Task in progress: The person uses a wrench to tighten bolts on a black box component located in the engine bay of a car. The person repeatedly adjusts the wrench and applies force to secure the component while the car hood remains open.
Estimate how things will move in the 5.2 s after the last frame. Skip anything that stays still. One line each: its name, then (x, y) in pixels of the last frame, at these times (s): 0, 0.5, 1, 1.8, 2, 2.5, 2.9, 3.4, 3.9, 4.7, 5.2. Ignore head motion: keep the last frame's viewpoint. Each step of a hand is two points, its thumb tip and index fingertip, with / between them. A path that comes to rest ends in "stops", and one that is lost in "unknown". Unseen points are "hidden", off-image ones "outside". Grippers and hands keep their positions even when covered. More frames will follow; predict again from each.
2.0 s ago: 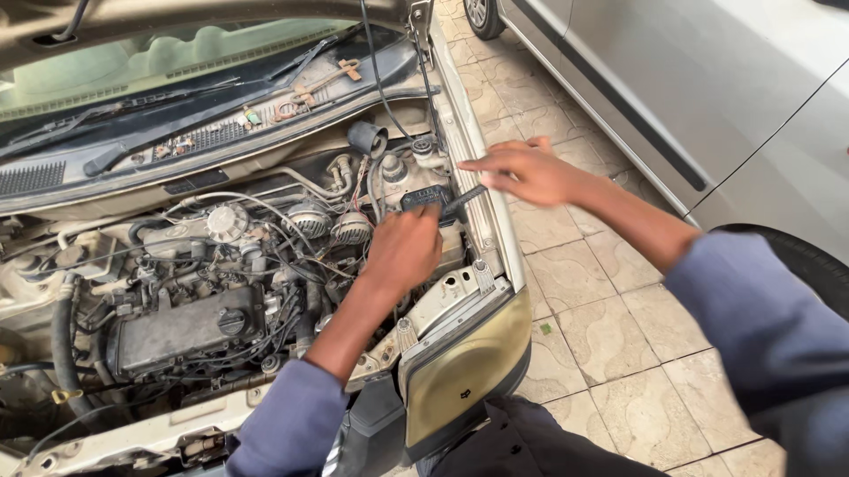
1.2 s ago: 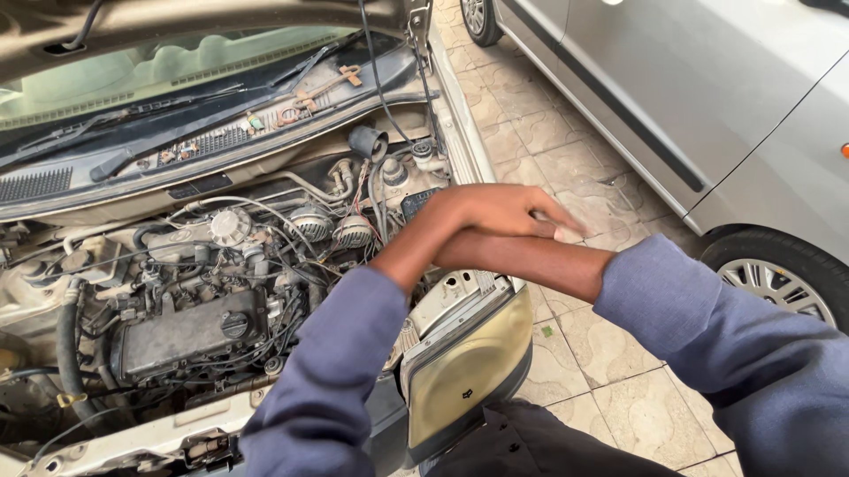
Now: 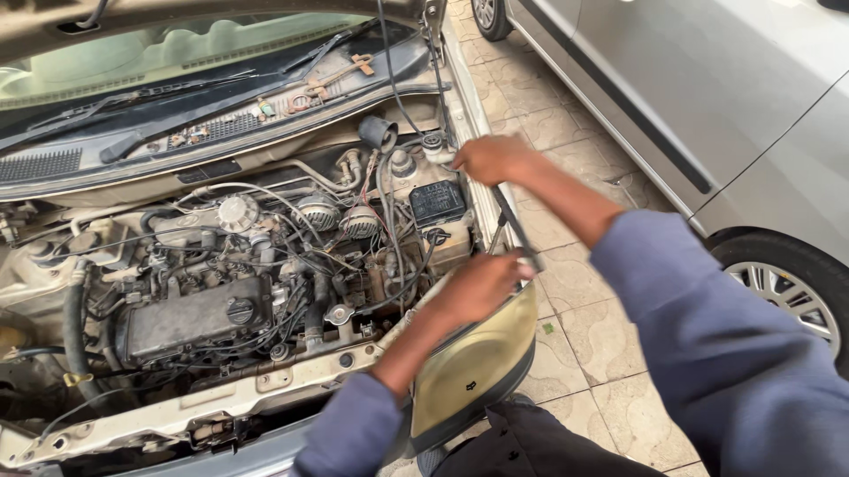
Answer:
black T-handle socket wrench: (509, 216) hidden hidden (504, 201) (504, 202) (532, 195) (512, 206) (491, 180) (490, 200) (506, 194) (489, 209)
left hand: (524, 274)/(531, 266) (520, 210)/(541, 203) (564, 251)/(593, 241) (483, 252)/(470, 264) (549, 239)/(548, 250) (485, 347)/(517, 331) (515, 202)/(536, 190) (457, 191)/(463, 159) (584, 301)/(576, 240) (491, 176)/(500, 162) (444, 216)/(440, 209)
right hand: (475, 168)/(449, 166) (427, 236)/(410, 241) (459, 248)/(445, 252) (503, 157)/(495, 145) (461, 172)/(448, 164) (436, 219)/(453, 217) (439, 276)/(451, 268) (520, 200)/(507, 197) (423, 185)/(428, 183) (514, 298)/(475, 262) (524, 215)/(501, 198)

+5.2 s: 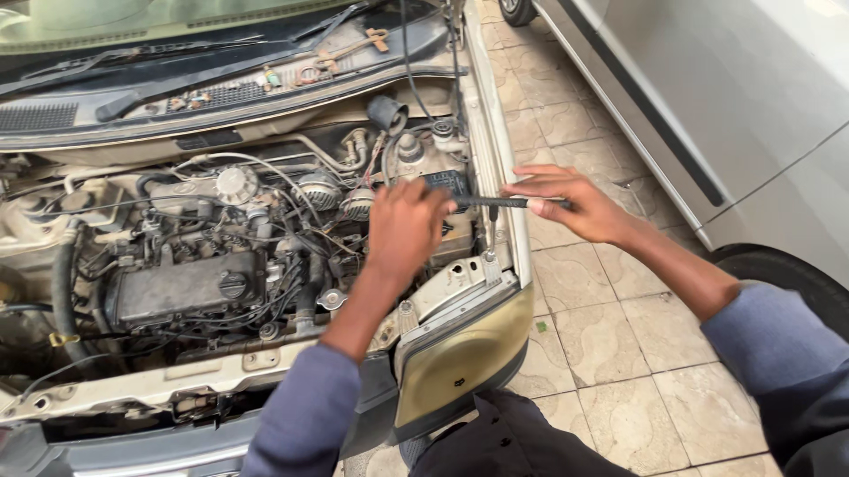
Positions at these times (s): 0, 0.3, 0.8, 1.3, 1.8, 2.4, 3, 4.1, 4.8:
black T-handle socket wrench: (495, 203) (522, 219) (529, 198) (537, 177) (488, 187) (530, 198) (495, 164) (515, 186) (529, 193)
left hand: (448, 205)/(445, 198) (526, 272)/(510, 281) (546, 201)/(550, 197) (472, 266)/(479, 262) (488, 191)/(492, 161) (573, 250)/(550, 235) (557, 276)/(557, 273) (497, 211)/(494, 197) (547, 212)/(524, 197)
right hand: (531, 212)/(509, 193) (508, 172)/(496, 174) (448, 267)/(432, 262) (492, 250)/(459, 229) (518, 236)/(490, 225) (486, 168)/(464, 151) (450, 252)/(446, 248) (531, 143)/(513, 144) (468, 158)/(461, 154)

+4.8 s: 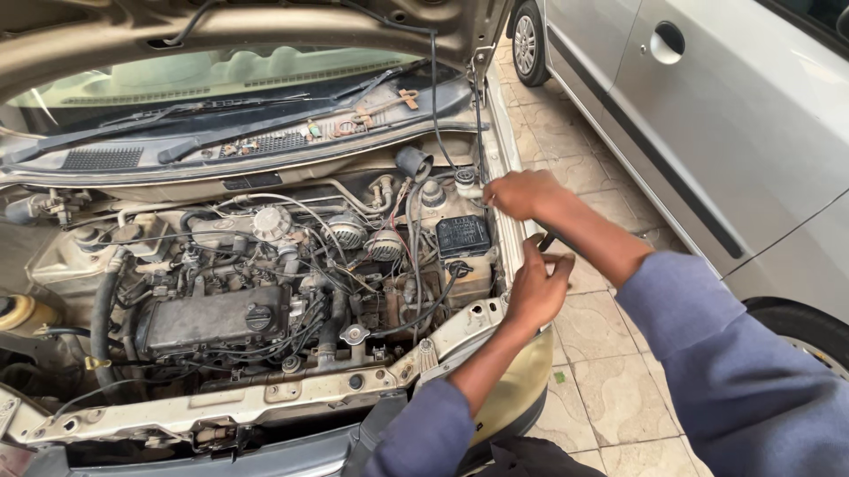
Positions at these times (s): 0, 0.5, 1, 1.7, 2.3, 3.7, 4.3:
black T-handle socket wrench: (547, 238) (480, 213) (549, 239) (540, 238) (525, 250) (493, 225) (499, 233)
left hand: (564, 257)/(541, 242) (499, 226)/(498, 223) (554, 255)/(545, 241) (540, 259)/(536, 255) (542, 263)/(536, 263) (510, 243)/(502, 248) (520, 244)/(514, 241)
right hand: (488, 204)/(481, 201) (503, 248)/(479, 216) (466, 210)/(452, 194) (473, 205)/(465, 196) (473, 201)/(469, 180) (521, 195)/(509, 172) (510, 248)/(496, 221)

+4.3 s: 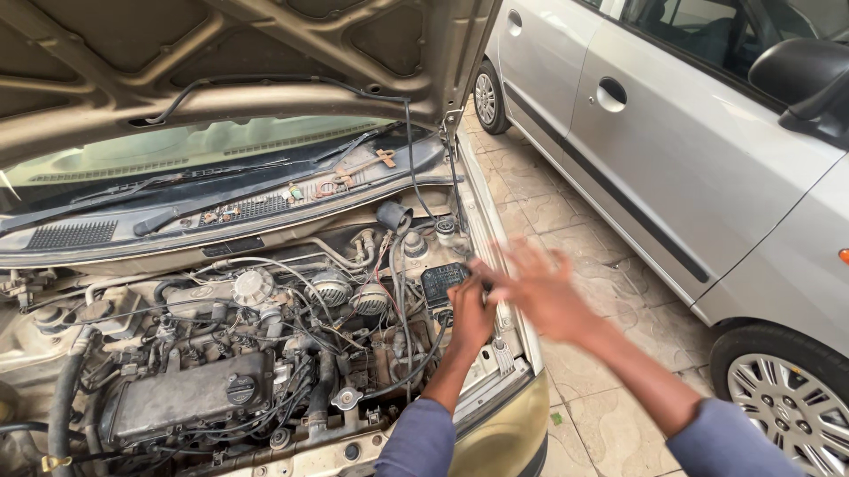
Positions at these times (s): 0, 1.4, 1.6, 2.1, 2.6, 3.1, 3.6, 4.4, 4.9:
black T-handle socket wrench: (483, 278) (511, 288) (512, 296) (487, 299) (511, 294) (535, 289) (514, 307) (498, 302) (488, 299)
left hand: (503, 288)/(498, 285) (520, 300)/(517, 304) (525, 308)/(524, 321) (504, 308)/(506, 317) (513, 304)/(525, 300) (529, 316)/(525, 307) (520, 314)/(526, 323) (526, 312)/(531, 328) (511, 304)/(520, 322)
right hand: (496, 294)/(479, 268) (514, 320)/(491, 297) (530, 239)/(518, 217) (523, 303)/(498, 268) (471, 349)/(440, 308) (450, 339)/(421, 308) (470, 241)/(462, 206) (451, 291)/(439, 278) (499, 231)/(501, 199)

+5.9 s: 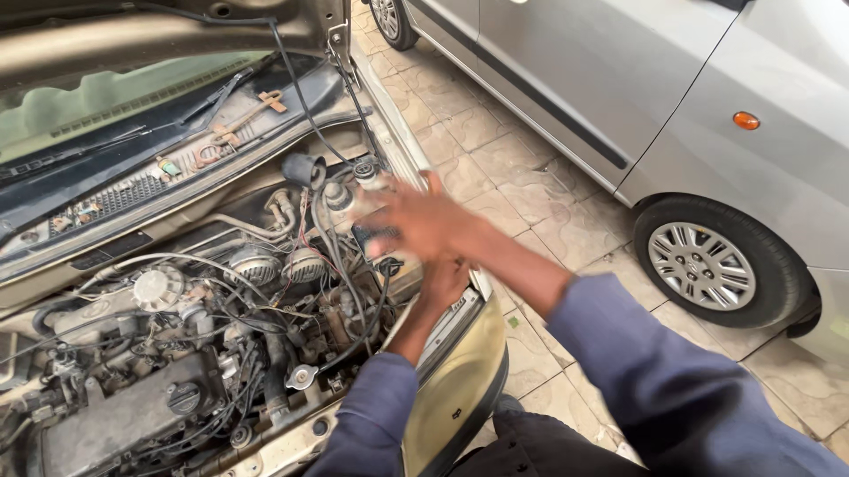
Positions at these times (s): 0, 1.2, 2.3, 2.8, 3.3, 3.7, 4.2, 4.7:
black T-handle socket wrench: hidden (498, 251) (462, 251) (455, 253) (450, 255) (445, 256) (479, 213) (454, 256)
left hand: (470, 248)/(475, 259) (484, 251)/(486, 268) (472, 261)/(481, 265) (450, 256)/(453, 245) (472, 253)/(469, 244) (459, 261)/(471, 267) (468, 257)/(452, 233) (465, 253)/(474, 257)
right hand: (370, 251)/(350, 216) (433, 172)/(425, 125) (472, 290)/(451, 245) (392, 360)/(337, 320) (391, 231)/(358, 192) (461, 219)/(447, 166) (388, 262)/(360, 217) (432, 161)/(428, 118)

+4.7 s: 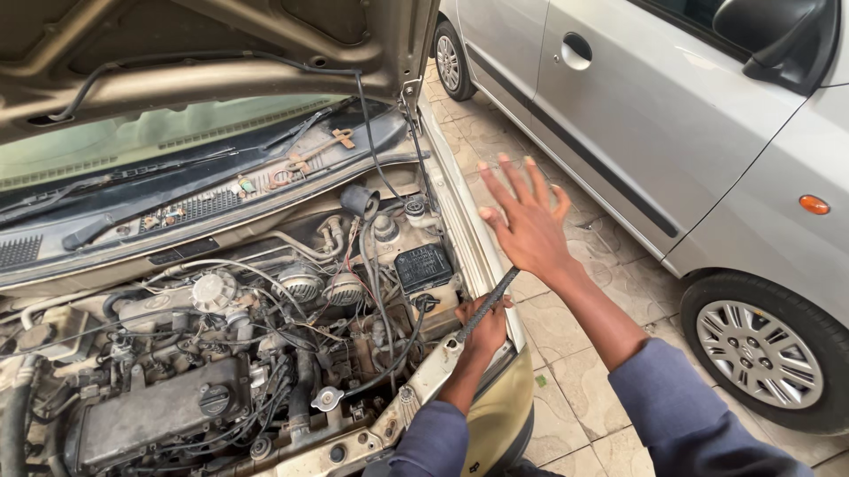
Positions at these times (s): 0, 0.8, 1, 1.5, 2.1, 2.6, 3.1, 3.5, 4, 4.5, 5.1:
black T-handle socket wrench: (488, 302) (502, 309) (492, 305) (469, 296) (497, 275) (479, 311) (495, 300) (507, 291) (480, 294) (480, 265) (519, 290)
left hand: (500, 301)/(509, 306) (503, 312)/(512, 313) (506, 304)/(506, 309) (492, 294)/(500, 307) (499, 297)/(505, 307) (482, 312)/(489, 315) (493, 304)/(500, 302) (499, 303)/(500, 308) (489, 300)/(499, 313) (487, 291)/(501, 299) (500, 303)/(505, 315)
right hand: (481, 208)/(482, 168) (489, 219)/(485, 177) (413, 288)/(391, 261) (460, 223)/(455, 176) (462, 360)/(430, 322) (404, 234)/(389, 191) (452, 368)/(409, 331) (447, 216)/(433, 178) (502, 309)/(463, 283) (407, 356)/(371, 327) (461, 224)/(444, 189)

